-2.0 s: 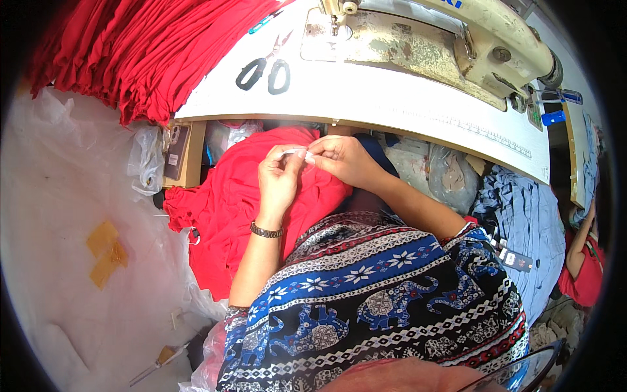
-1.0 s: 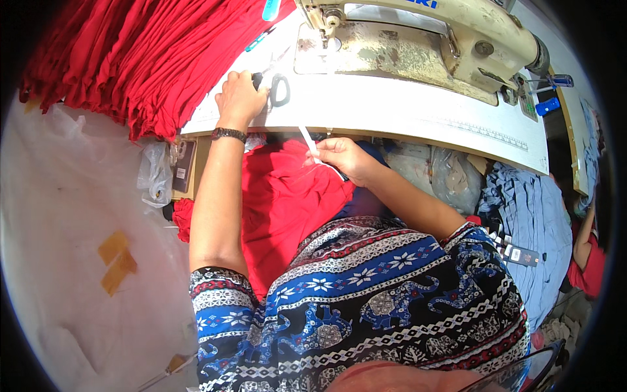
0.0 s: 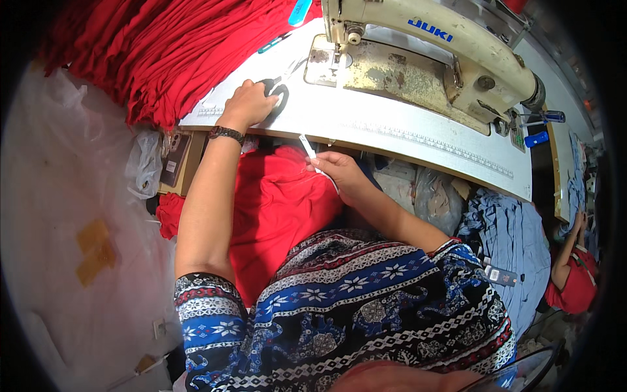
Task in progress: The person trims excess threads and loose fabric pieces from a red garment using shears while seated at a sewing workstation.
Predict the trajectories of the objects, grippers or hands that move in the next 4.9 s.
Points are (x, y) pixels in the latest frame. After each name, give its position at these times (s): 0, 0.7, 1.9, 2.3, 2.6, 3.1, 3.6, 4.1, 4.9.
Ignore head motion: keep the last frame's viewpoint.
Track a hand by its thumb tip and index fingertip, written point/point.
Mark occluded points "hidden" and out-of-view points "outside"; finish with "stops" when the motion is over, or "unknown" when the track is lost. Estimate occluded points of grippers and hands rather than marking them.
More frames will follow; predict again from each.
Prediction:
black-handled shears: (278, 88) (270, 209) (251, 160) (281, 64) stops
red T-shirt with white neck tape: (282, 201) (267, 185) (256, 215) (243, 213) (232, 216) (145, 122) (237, 255) (215, 248) (230, 215)
left hand: (273, 102)/(261, 93) (261, 241)/(254, 220) (253, 182)/(246, 176) (302, 168)/(294, 146) (245, 220)/(239, 203) (39, 181)/(26, 166) (215, 348)/(198, 331) (238, 269)/(236, 255) (189, 238)/(187, 230)
right hand: (315, 161)/(308, 161) (307, 170)/(300, 169) (309, 190)/(304, 176) (340, 166)/(328, 148) (328, 132)/(313, 114) outside (385, 201)/(382, 157) (327, 208)/(319, 179) (371, 188)/(368, 177)

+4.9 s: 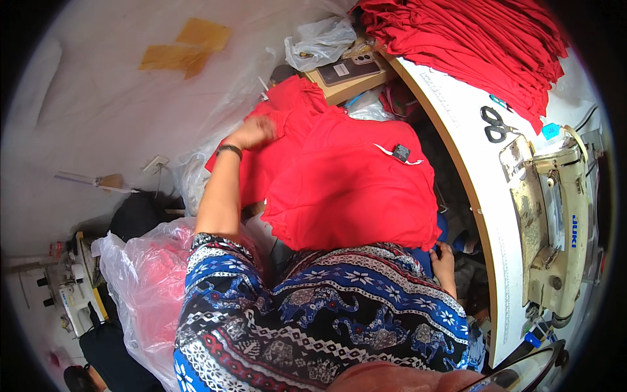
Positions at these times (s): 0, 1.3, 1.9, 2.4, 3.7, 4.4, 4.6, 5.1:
red T-shirt with white neck tape: (269, 132) (355, 157) (349, 200) (363, 203) (380, 223) (391, 227) (389, 228) (383, 226)
left hand: (279, 134)/(281, 125) (389, 207)/(396, 201) (334, 160)/(345, 146) (347, 158)/(348, 140) (392, 187)/(395, 180) (400, 207)/(399, 203) (400, 204)/(400, 192) (393, 202)/(397, 201)
right hand: (433, 252)/(438, 243) (454, 216)/(426, 204) (434, 227)/(445, 215) (423, 187)/(421, 175) (400, 207)/(408, 190) (406, 207)/(403, 205) (404, 206)/(399, 204) (402, 208)/(396, 203)

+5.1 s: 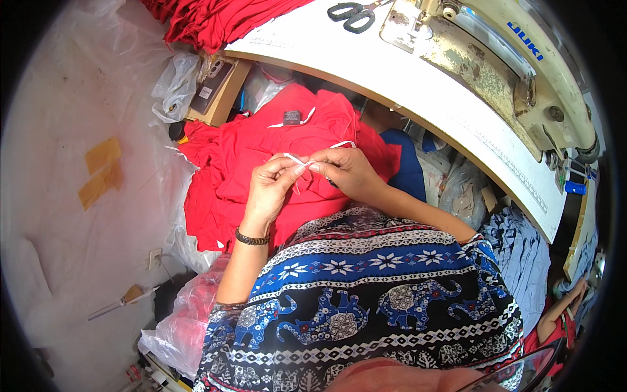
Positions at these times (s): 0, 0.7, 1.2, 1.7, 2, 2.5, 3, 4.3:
red T-shirt with white neck tape: (309, 196) (312, 180) (310, 189) (309, 192) (306, 194) (297, 195) (277, 193) (319, 193)
left hand: (301, 169)/(304, 165) (308, 191)/(313, 190) (310, 179)/(312, 173) (300, 171)/(299, 166) (295, 175)/(290, 172) (274, 161)/(252, 156) (231, 179)/(202, 164) (308, 161)/(302, 155)
right hand: (315, 168)/(309, 165) (347, 153)/(350, 149) (315, 156)/(313, 144) (315, 165)/(305, 159) (314, 169)/(303, 163) (313, 169)/(307, 157) (319, 176)/(314, 163) (322, 168)/(318, 153)

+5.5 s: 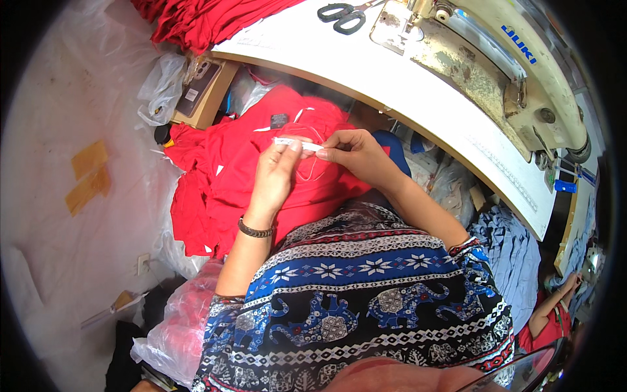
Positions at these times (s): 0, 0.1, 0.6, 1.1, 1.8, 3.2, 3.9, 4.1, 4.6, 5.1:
black-handled shears: (349, 15) (349, 15) (349, 15) (350, 25) (282, 184) (307, 74) (364, 33) stops
red T-shirt with white neck tape: (309, 191) (309, 189) (307, 183) (306, 180) (305, 188) (291, 183) (291, 196) (269, 189) (181, 86) (205, 78)
left hand: (299, 144)/(308, 143) (301, 144)/(308, 143) (322, 122)/(319, 120) (332, 31)/(329, 26) (267, 208)/(268, 186) (287, 101)/(279, 90) (262, 181)/(261, 173) (173, 168)/(170, 150) unknown
right hand: (321, 155)/(320, 156) (324, 153)/(322, 154) (329, 154)/(326, 158) (337, 149)/(331, 150) (326, 154)/(319, 157) (344, 165)/(329, 149) (335, 165)/(325, 156) (330, 108)/(326, 97) outside outside

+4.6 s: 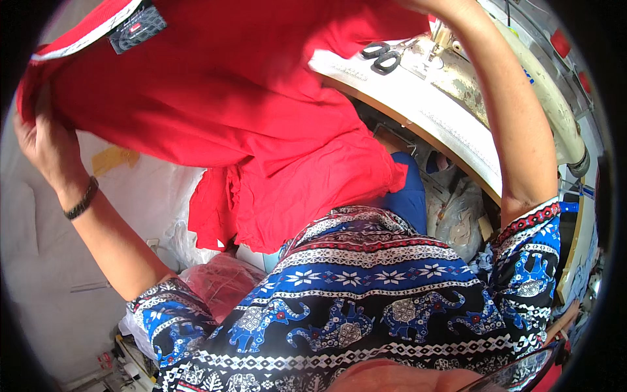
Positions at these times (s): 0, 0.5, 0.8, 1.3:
red T-shirt with white neck tape: (216, 78) (255, 60) (327, 193) (291, 186)
left hand: (55, 77)/(50, 59) (45, 179)/(33, 159) (206, 264)/(201, 248) (231, 227)/(240, 190)
right hand: outside (482, 2)/outside (461, 147)/(449, 135) (388, 188)/(390, 158)

